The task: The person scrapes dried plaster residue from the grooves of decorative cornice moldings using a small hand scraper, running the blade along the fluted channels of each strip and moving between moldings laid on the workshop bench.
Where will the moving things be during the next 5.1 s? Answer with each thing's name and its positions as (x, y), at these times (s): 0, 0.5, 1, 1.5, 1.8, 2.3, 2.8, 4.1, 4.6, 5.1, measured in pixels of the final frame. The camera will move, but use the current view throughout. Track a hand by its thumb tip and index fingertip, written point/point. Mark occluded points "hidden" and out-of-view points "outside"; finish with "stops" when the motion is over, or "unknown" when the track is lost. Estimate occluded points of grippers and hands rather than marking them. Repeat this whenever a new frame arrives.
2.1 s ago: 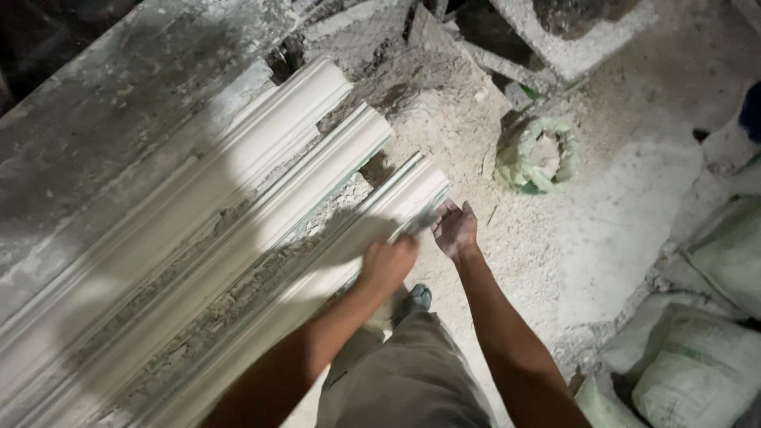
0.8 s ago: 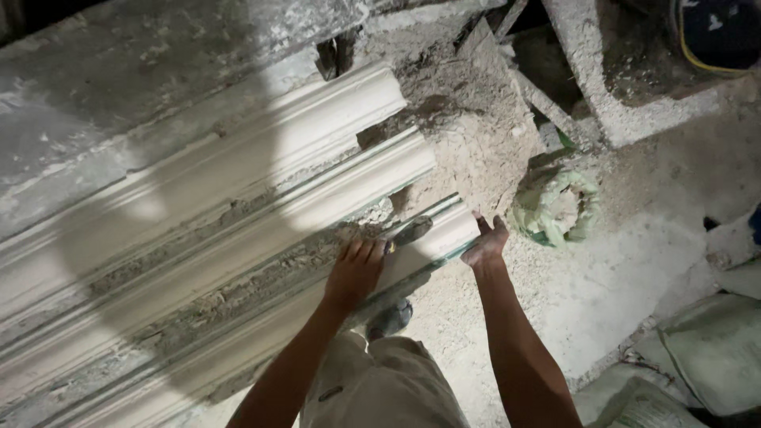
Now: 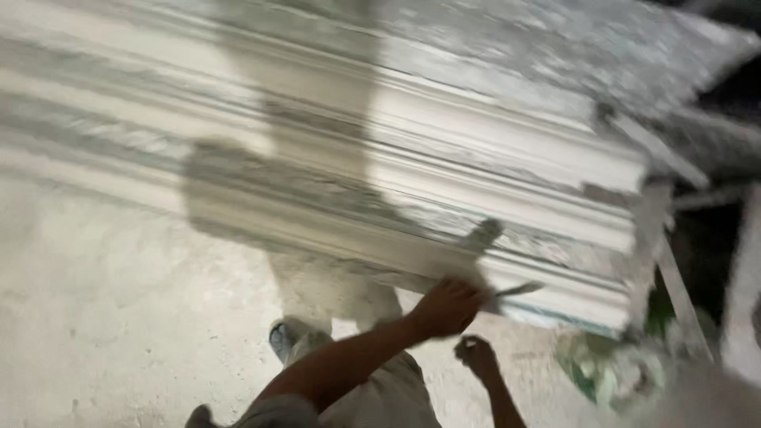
small hand scraper: (504, 292) (134, 295) (10, 282) outside outside outside outside outside outside outside
left hand: (476, 308)/(490, 290) (125, 310)/(146, 306) (9, 280)/(45, 283) outside outside outside outside outside outside outside
right hand: (450, 341)/(451, 327) (216, 290)/(237, 295) (32, 296)/(19, 266) outside outside outside outside (12, 201)/(43, 200) outside/(16, 162) outside

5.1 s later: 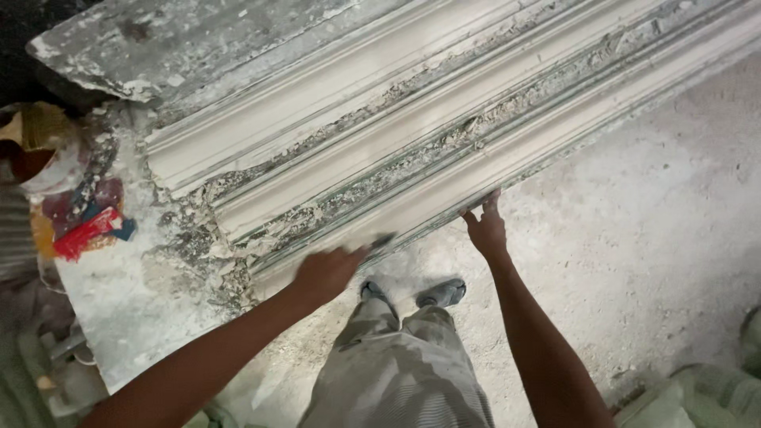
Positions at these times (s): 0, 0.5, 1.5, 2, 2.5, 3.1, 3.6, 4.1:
small hand scraper: (373, 246) (411, 226) (410, 225) (440, 206) (421, 230) (473, 205) (468, 225) (490, 201)
left hand: (344, 271)/(359, 252) (391, 247)/(402, 231) (389, 241)/(404, 224) (421, 219)/(434, 207) (398, 257)/(408, 235) (457, 229)/(466, 205) (451, 247)/(458, 226) (471, 226)/(476, 204)
right hand: (456, 204)/(501, 175) (456, 208)/(500, 184) (453, 209)/(493, 182) (504, 198)/(501, 193) (530, 158)/(562, 130) (535, 163)/(569, 135) (537, 167)/(562, 147) (536, 175)/(563, 152)

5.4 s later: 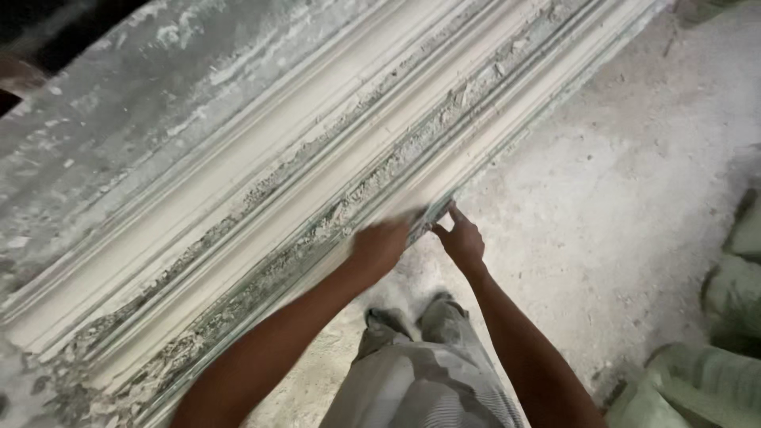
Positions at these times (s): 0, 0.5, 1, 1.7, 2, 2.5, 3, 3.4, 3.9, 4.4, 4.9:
small hand scraper: (414, 219) (464, 164) (430, 193) (523, 109) (504, 126) (572, 64) (516, 116) (602, 34) (560, 98) (606, 49) (620, 33)
left hand: (399, 238)/(400, 233) (462, 177)/(460, 175) (421, 206)/(421, 202) (516, 125)/(525, 111) (498, 144)/(493, 149) (569, 76)/(565, 77) (509, 133)/(509, 123) (591, 47)/(592, 46) (544, 124)/(550, 103) (606, 78)/(593, 60) (607, 64)/(605, 46)
right hand: (425, 226)/(449, 196) (420, 234)/(433, 216) (536, 121)/(552, 101) (567, 106)/(569, 89) (571, 91)/(567, 105) (617, 55)/(629, 35) (613, 43)/(629, 12) (621, 44)/(626, 13) (626, 47)/(623, 22) (648, 42)/(633, 34) (657, 4)/outside

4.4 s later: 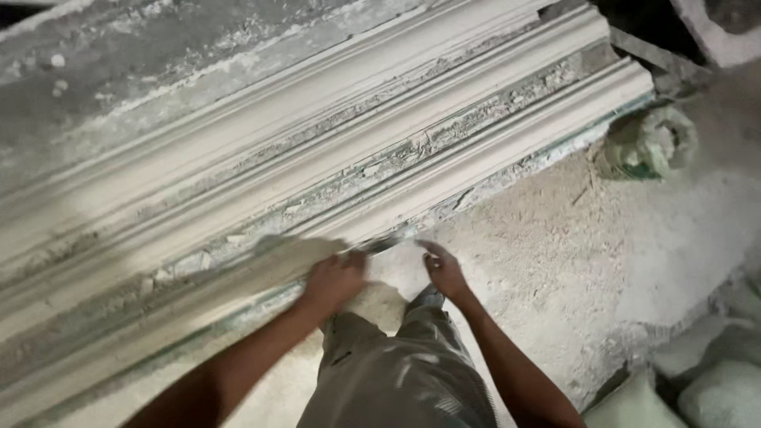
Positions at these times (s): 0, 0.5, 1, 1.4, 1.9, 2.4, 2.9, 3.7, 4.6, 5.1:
small hand scraper: (373, 247) (392, 234) (398, 232) (373, 236) (306, 273) (431, 210) (452, 266) (444, 243) outside outside
left hand: (360, 281)/(355, 256) (368, 265)/(372, 244) (395, 248)/(398, 235) (361, 258)/(367, 243) (292, 291)/(302, 282) (416, 234)/(426, 215) (447, 281)/(441, 261) (447, 265)/(445, 274) outside outside
right hand: (421, 250)/(415, 235) (435, 215)/(443, 204) (458, 207)/(467, 190) (481, 219)/(489, 213) (440, 227)/(448, 204) (490, 247)/(495, 233) (543, 323)/(535, 323) (514, 301)/(508, 305) outside outside

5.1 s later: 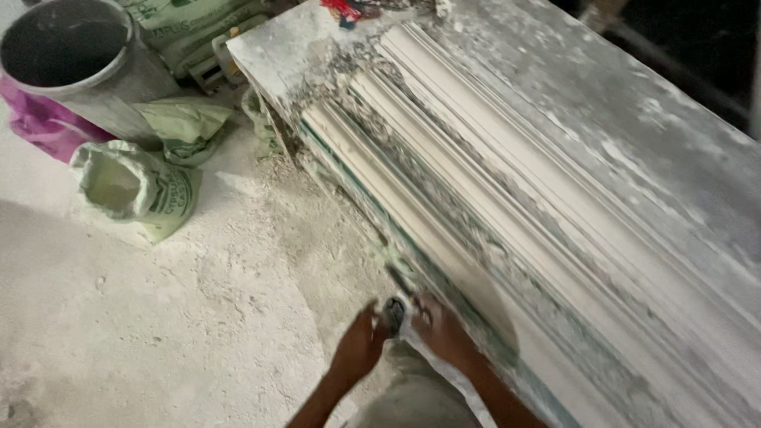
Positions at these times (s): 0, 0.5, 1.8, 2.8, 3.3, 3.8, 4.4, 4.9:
small hand scraper: (407, 288) (397, 199) (402, 187) (370, 136) (365, 155) (362, 168) (392, 195) (434, 231)
left hand: (385, 317)/(377, 300) (376, 196)/(384, 181) (342, 168)/(344, 147) (345, 146)/(358, 146) (352, 147)/(365, 153) (338, 144)/(355, 158) (367, 171)/(376, 181) (425, 225)/(414, 222)
right hand: (413, 314)/(417, 294) (401, 213)/(409, 207) (401, 181)/(404, 195) (361, 177)/(361, 181) (466, 312)/(526, 361) (477, 331)/(535, 386) (517, 350)/(557, 393) (516, 340)/(565, 386)

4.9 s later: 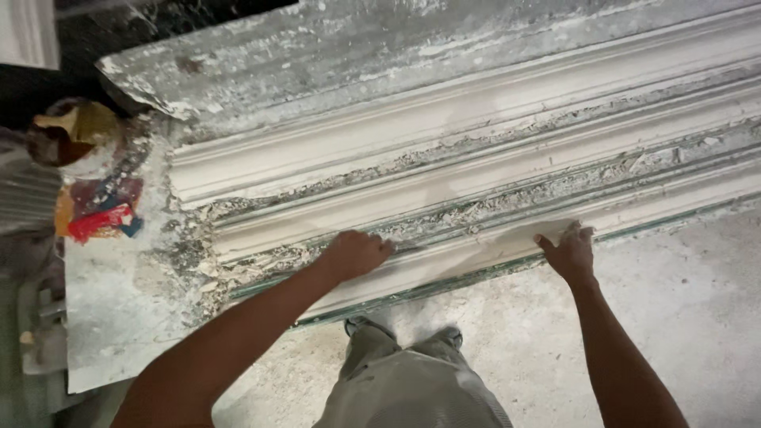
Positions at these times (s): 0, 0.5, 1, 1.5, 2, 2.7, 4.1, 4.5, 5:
small hand scraper: (396, 246) (378, 259) (345, 271) (450, 233) (546, 214) (482, 222) (502, 220) (684, 168) (535, 223)
left hand: (388, 253)/(377, 259) (369, 279)/(373, 266) (321, 285)/(339, 268) (432, 240)/(446, 235) (522, 241)/(518, 229) (474, 232)/(482, 217) (493, 230)/(493, 214) (667, 185)/(660, 185) (506, 238)/(523, 224)
right hand: (527, 231)/(577, 213) (530, 238)/(577, 218) (529, 237)/(571, 219) (525, 239)/(566, 223) (520, 243)/(555, 226) (528, 249)/(564, 232) (638, 221)/(680, 204) (653, 217)/(689, 199) (721, 208)/outside

